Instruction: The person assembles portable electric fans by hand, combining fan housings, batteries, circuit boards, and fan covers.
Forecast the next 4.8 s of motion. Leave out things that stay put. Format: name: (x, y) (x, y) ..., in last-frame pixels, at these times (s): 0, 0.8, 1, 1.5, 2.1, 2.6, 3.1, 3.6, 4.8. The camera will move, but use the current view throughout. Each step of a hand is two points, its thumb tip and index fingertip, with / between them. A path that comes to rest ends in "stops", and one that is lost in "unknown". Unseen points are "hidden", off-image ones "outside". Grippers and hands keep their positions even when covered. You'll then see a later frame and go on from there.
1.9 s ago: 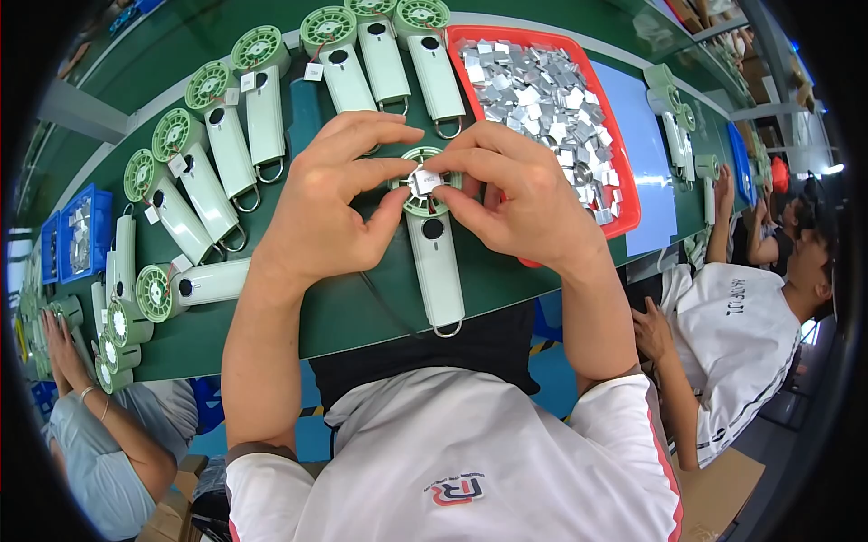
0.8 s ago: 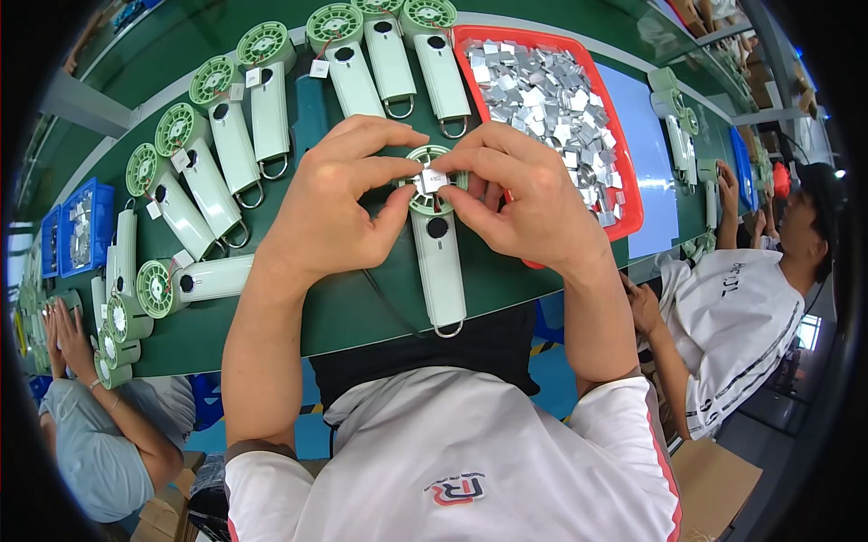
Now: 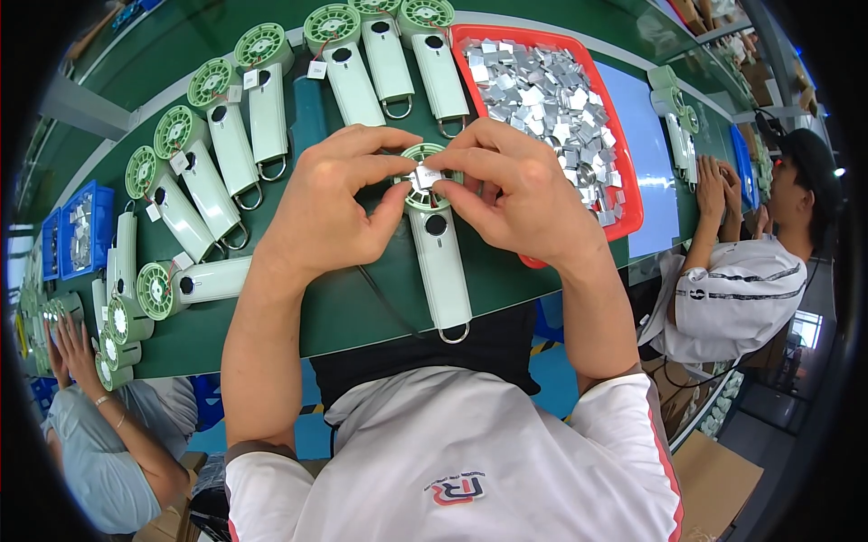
small white square plate: (426, 176) (425, 178) (420, 178) (420, 177) (418, 180) (422, 181) (426, 180) (426, 178) (391, 172)
left hand: (398, 190)/(408, 169) (407, 191)/(413, 163) (403, 189)/(411, 162) (404, 191)/(412, 163) (396, 194)/(412, 164) (407, 193)/(416, 164) (408, 190)/(419, 164) (410, 189)/(420, 164) (362, 183)/(375, 161)
right hand: (448, 184)/(434, 163) (444, 176)/(427, 162) (441, 174)/(425, 162) (436, 176)/(424, 161) (435, 182)/(424, 162) (442, 181)/(430, 163) (446, 192)/(425, 174) (449, 189)/(428, 171) (657, 247)/(661, 247)

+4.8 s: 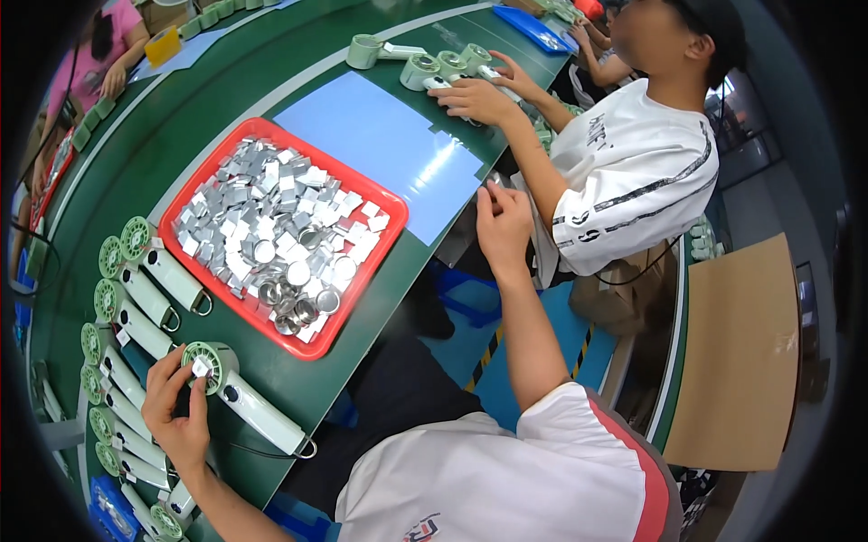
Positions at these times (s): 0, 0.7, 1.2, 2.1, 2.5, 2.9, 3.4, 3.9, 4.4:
small blue square pad: hidden hidden hidden hidden (308, 314) (215, 377) (202, 376) (210, 376) (202, 374)
left hand: (198, 384)/(190, 367) (195, 386)/(189, 366) (198, 386)/(190, 368) (210, 385)/(197, 368) (212, 384)/(200, 363) (199, 386)/(196, 375) stops
right hand: (480, 192)/(488, 185) (477, 186)/(487, 181) (479, 181)/(480, 185) (496, 187)/(501, 184) (324, 314)/(320, 309) (222, 372)/(219, 367) (214, 377)/(207, 369) stops

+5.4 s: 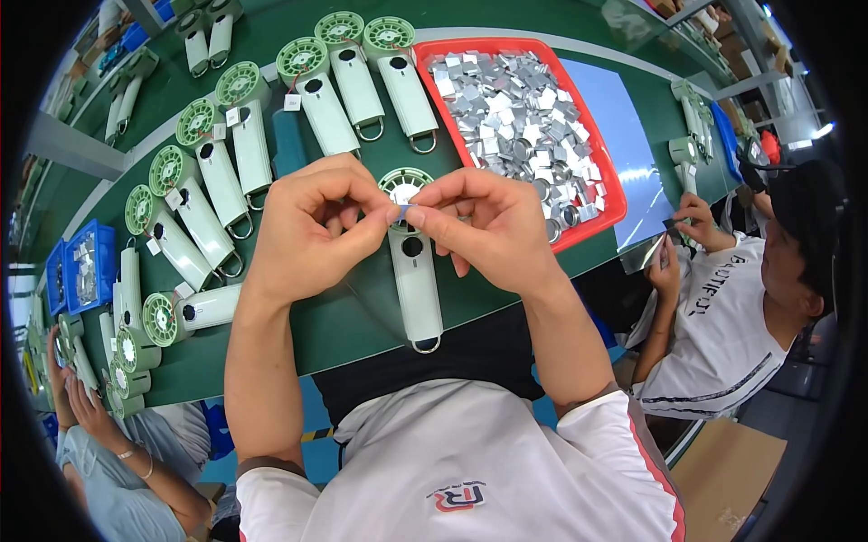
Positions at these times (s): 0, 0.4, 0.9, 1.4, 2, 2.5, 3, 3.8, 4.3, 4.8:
small blue square pad: (403, 211) (407, 210) (408, 208) (417, 191) (407, 193) stops
left hand: (387, 216)/(380, 215) (387, 213)/(379, 213) (387, 210)/(381, 211) (385, 218)/(392, 161) (400, 227)/(400, 160) (399, 226)/(398, 163) (399, 226)/(399, 162) (397, 228)/(387, 180) (397, 226)/(386, 175) (399, 225)/(384, 167)
right hand: (413, 218)/(413, 203) (419, 222)/(421, 204) (420, 209)/(418, 189) (426, 192)/(424, 181) (413, 190)/(414, 184) stops

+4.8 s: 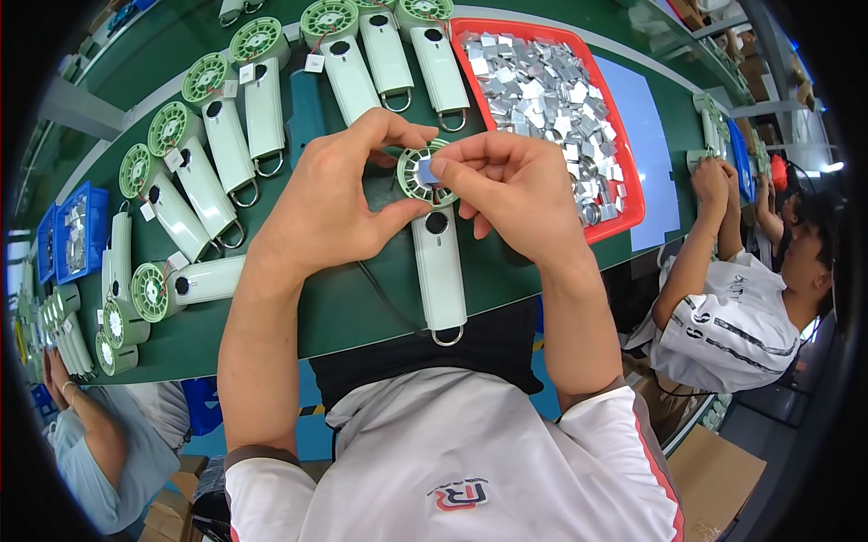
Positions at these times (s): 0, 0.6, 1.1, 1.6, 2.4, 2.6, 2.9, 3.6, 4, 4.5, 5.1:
left hand: (421, 204)/(413, 141) (421, 205)/(410, 149) (419, 211)/(408, 157) (420, 207)/(408, 152) (421, 204)/(410, 150) (421, 205)/(409, 151) (422, 206)/(410, 151) (417, 207)/(411, 157) (418, 208)/(414, 165) stops
right hand: (437, 166)/(436, 161) (438, 164)/(439, 160) (439, 164)/(440, 161) (438, 164)/(439, 161) (434, 163)/(436, 160) (435, 165)/(436, 162) (437, 163)/(440, 161) (440, 164)/(441, 161) (439, 163)/(440, 160) (440, 164)/(443, 162) (456, 161)/(457, 152)

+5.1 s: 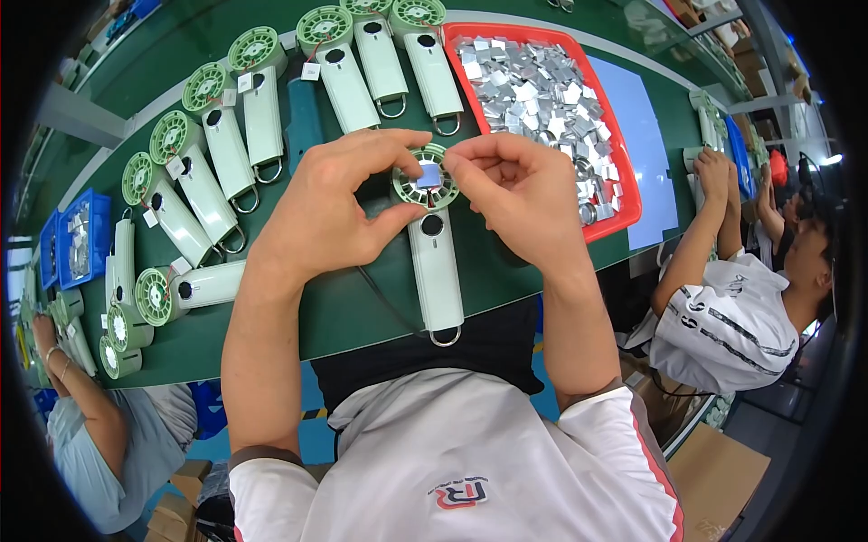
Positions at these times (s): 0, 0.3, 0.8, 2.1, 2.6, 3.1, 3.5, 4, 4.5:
small blue square pad: (429, 176) (429, 176) (426, 177) (428, 178) (427, 177) (455, 166) hidden hidden hidden
left hand: (411, 214)/(412, 172) (413, 214)/(413, 172) (417, 212)/(417, 149) (415, 211)/(424, 165) (426, 193)/(423, 167) (453, 179)/(444, 165) (462, 165)/(449, 164) (389, 136)/(401, 111) (265, 158)/(274, 133)
right hand: (451, 164)/(453, 155) (473, 170)/(456, 158) (467, 188)/(446, 176) (450, 180)/(450, 161) (450, 178)/(447, 166) (474, 172)/(473, 157) (183, 148)/(164, 139) (59, 242)/(58, 236) (77, 227)/(75, 217)

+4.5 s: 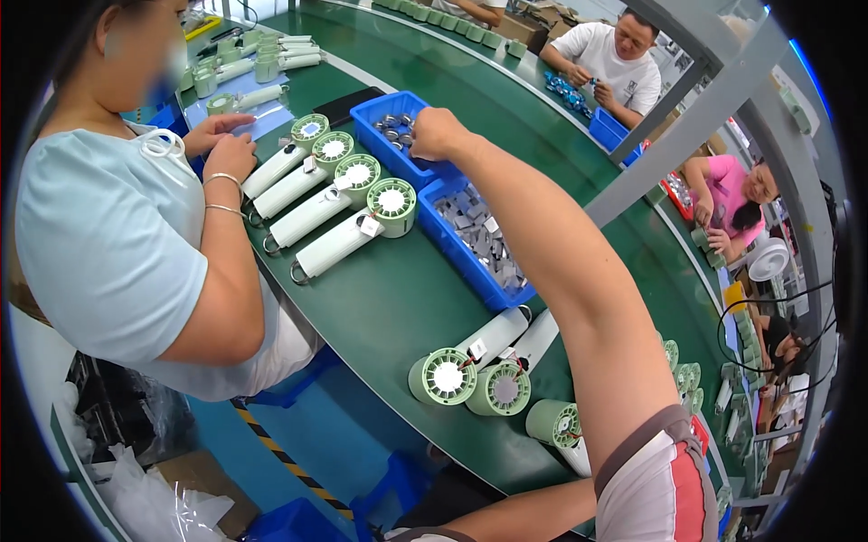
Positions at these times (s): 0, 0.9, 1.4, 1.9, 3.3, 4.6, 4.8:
round silver metal cap: hidden (706, 445) (649, 483) (651, 481) (646, 477) stops
left hand: (624, 413)/(631, 403) (642, 479)/(645, 468) (634, 478)/(642, 468) stops
right hand: (412, 152)/(417, 141) (699, 446)/(710, 429) (642, 493)/(652, 486) (643, 490)/(658, 478) (641, 486)/(652, 478) (649, 482)/(653, 474) (651, 483)/(658, 475)

